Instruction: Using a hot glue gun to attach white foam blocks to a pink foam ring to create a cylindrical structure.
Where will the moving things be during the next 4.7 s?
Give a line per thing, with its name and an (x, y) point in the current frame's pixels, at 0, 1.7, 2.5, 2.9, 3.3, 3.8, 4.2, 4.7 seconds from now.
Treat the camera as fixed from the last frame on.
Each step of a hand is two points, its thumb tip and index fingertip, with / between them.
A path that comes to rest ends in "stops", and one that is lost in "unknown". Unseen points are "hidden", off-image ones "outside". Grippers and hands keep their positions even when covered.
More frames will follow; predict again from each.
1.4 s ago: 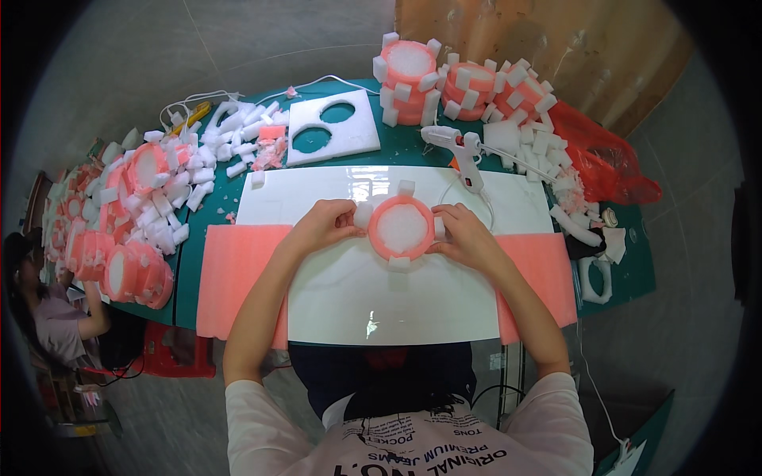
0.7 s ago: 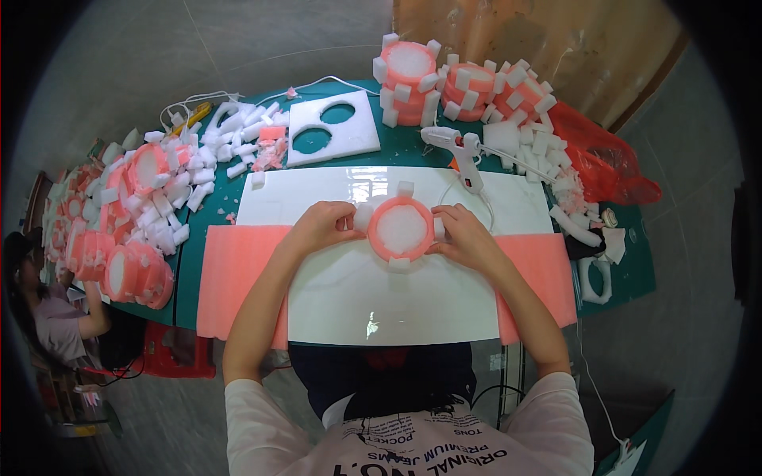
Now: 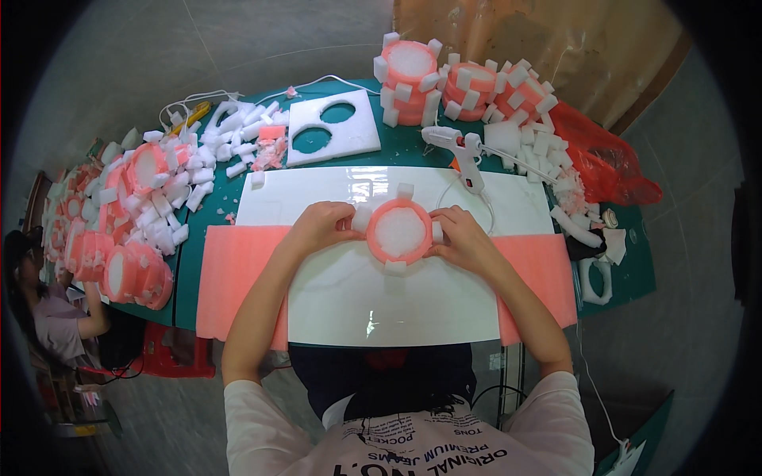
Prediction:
left hand: (361, 241)/(342, 226) (359, 240)/(343, 226) (358, 239)/(343, 226) (358, 239)/(343, 225) (361, 236)/(344, 224) (350, 215)/(356, 204) (345, 220)/(355, 208) (355, 228)/(359, 187)

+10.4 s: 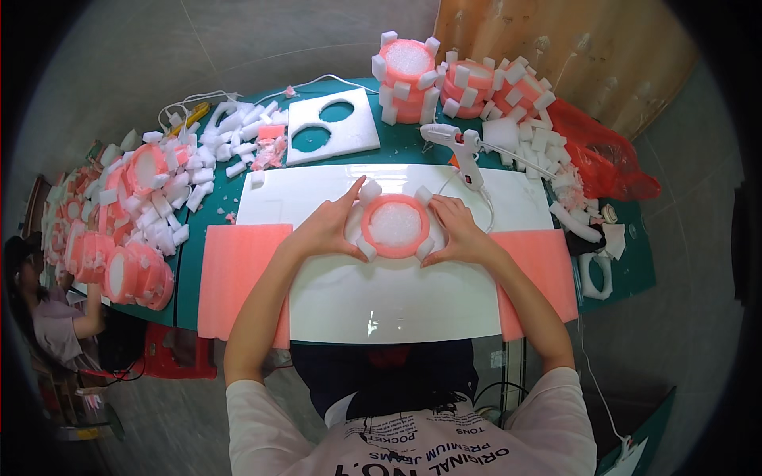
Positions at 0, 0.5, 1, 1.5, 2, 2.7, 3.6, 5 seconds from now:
left hand: (364, 262)/(363, 179) (364, 264)/(369, 181) (363, 263)/(368, 181) (363, 266)/(366, 181) (362, 266)/(373, 187) (360, 266)/(375, 192) (362, 266)/(368, 185) unknown

